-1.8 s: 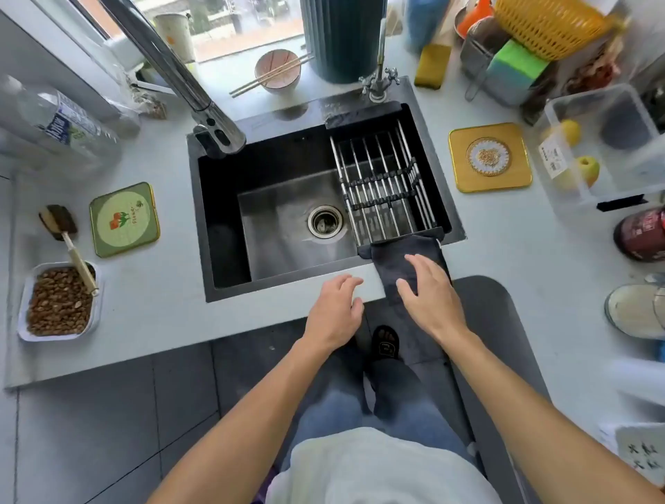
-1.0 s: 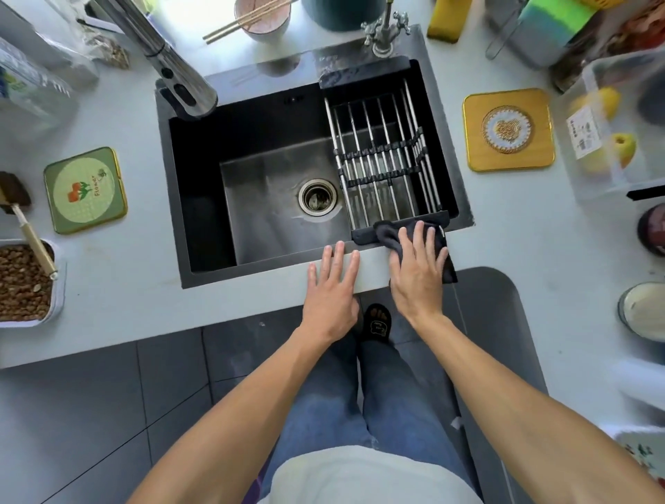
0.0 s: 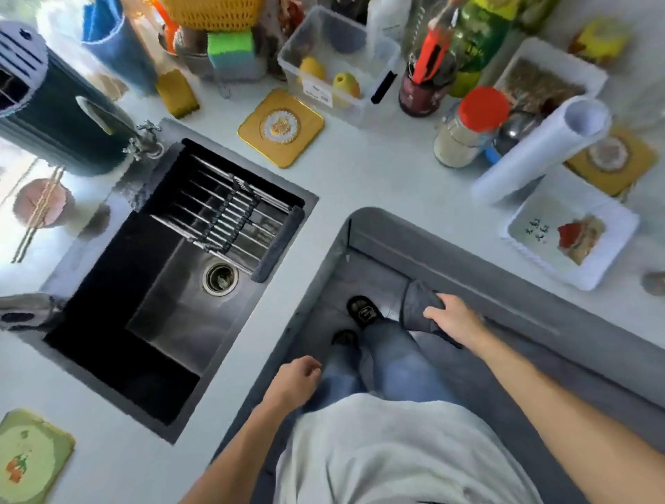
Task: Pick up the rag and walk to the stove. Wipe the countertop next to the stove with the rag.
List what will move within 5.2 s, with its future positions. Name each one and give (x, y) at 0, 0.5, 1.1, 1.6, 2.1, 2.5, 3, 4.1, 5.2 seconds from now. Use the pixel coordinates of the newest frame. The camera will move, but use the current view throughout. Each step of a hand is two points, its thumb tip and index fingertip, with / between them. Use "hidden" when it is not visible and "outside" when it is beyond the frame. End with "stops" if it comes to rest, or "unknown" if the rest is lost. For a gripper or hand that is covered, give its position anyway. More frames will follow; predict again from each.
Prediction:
black and yellow rag: (424, 310) outside outside outside outside outside outside outside outside
left hand: (314, 370)/(319, 370) (421, 363)/(415, 375) (504, 397)/(496, 402) outside/(654, 436) outside outside outside outside outside
right hand: (428, 313)/(430, 318) outside outside outside outside outside outside outside outside

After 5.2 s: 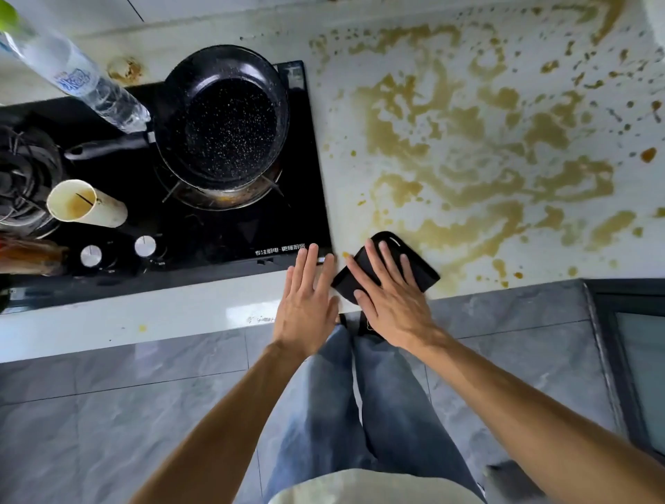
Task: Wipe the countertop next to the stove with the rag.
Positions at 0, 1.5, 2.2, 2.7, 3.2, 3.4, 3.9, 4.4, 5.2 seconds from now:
black and yellow rag: (386, 270) (426, 260) (510, 258) (460, 249) (438, 205) (468, 213) (416, 222) (409, 185) (370, 215)
right hand: (359, 291)/(352, 257) (397, 271)/(411, 236) (478, 262)/(494, 231) (431, 260)/(441, 228) (409, 215)/(425, 182) (439, 227)/(448, 192) (388, 248)/(397, 212) (390, 198)/(386, 168) (344, 228)/(344, 195)

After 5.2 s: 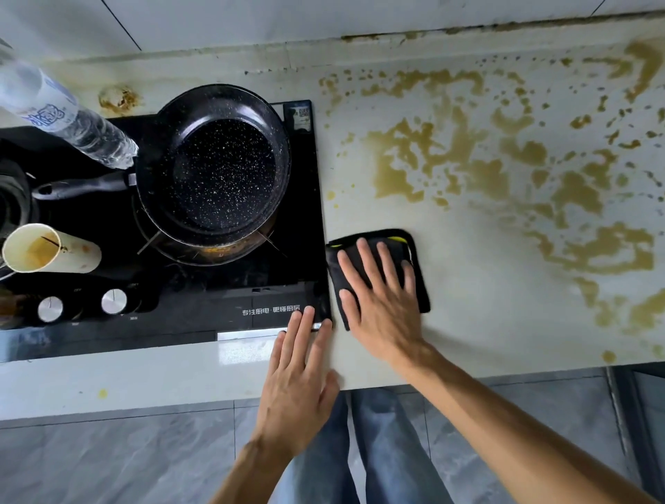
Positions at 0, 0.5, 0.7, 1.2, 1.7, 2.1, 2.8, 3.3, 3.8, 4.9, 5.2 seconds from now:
black and yellow rag: (376, 276) (369, 261) (376, 203) (406, 200) (485, 201) (521, 241) (514, 230) (507, 193) (462, 186) (362, 160) (386, 131)
left hand: (327, 369)/(322, 320) (326, 372)/(321, 321) (325, 373)/(321, 321) (325, 374)/(319, 321) (327, 374)/(321, 321) (329, 372)/(320, 321) (331, 371)/(319, 322) (355, 267)/(352, 231) (354, 251)/(348, 217) stops
right hand: (346, 289)/(348, 251) (339, 268)/(345, 228) (350, 209)/(353, 172) (382, 206)/(388, 169) (456, 199)/(475, 168) (491, 239)/(505, 206) (483, 228)/(502, 198) (477, 192)/(493, 161) (434, 190)/(441, 157) (332, 166)/(325, 136) (357, 136)/(360, 104)

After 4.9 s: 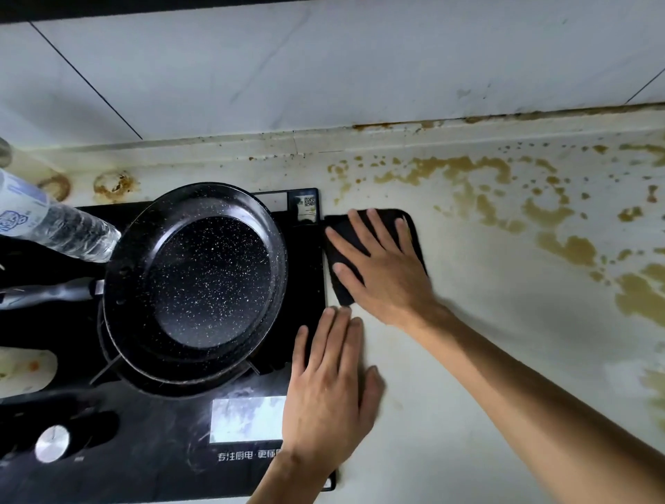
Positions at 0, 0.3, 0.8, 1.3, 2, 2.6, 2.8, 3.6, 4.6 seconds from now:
black and yellow rag: (374, 256) (402, 223) (389, 190) (399, 184) (483, 197) (486, 251) (489, 283) (493, 317) (563, 363)
right hand: (339, 263)/(332, 228) (368, 229)/(372, 193) (357, 193)/(362, 162) (368, 186)/(378, 157) (452, 197)/(464, 167) (454, 257)/(461, 220) (458, 289)/(459, 249) (537, 299)/(563, 289) (537, 386)/(539, 373)

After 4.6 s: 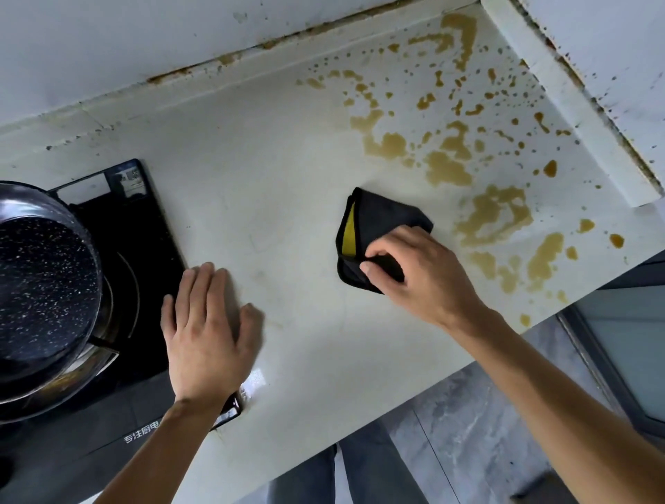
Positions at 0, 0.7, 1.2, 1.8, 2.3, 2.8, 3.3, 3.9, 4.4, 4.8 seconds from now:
black and yellow rag: (382, 239) (462, 234) (503, 242) (518, 254) (575, 231) (611, 223) (622, 231) (589, 183) (535, 194) (510, 192)
left hand: (242, 308)/(213, 275) (389, 298)/(382, 259) (391, 304)/(381, 263) (392, 303)/(381, 265) (421, 291)/(396, 257) (413, 292)/(392, 260) (414, 292)/(393, 258) (410, 292)/(388, 258) stops
right hand: (368, 265)/(372, 254) (438, 242)/(454, 210) (476, 251)/(488, 213) (497, 267)/(502, 225) (554, 244)/(557, 205) (595, 234)/(589, 195) (610, 241)/(598, 203) (568, 189)/(582, 156) (514, 207)/(518, 168) (493, 203)/(492, 165)

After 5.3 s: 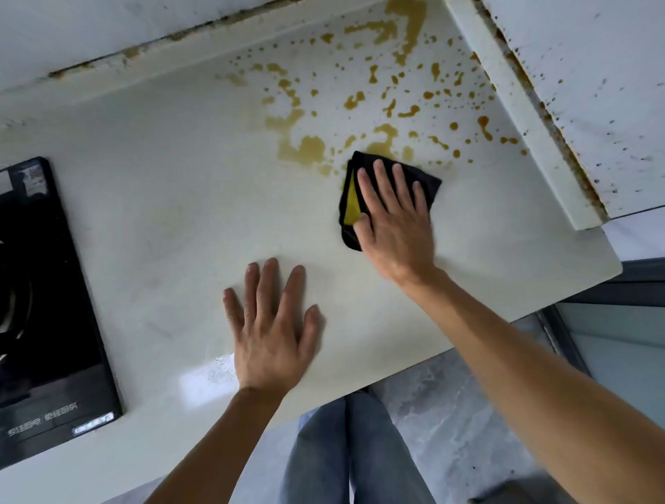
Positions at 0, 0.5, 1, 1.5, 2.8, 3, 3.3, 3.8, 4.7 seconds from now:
black and yellow rag: (387, 200) (382, 200) (368, 236) (368, 238) (383, 235) (383, 218) (392, 204) (387, 148) (372, 243)
right hand: (366, 213)/(366, 170) (358, 215)/(363, 172) (353, 252)/(362, 229) (359, 258)/(364, 253) (418, 178)/(438, 213) (446, 147)/(442, 169) (444, 89)/(443, 118) (335, 182)/(349, 178) (381, 190)/(384, 177)

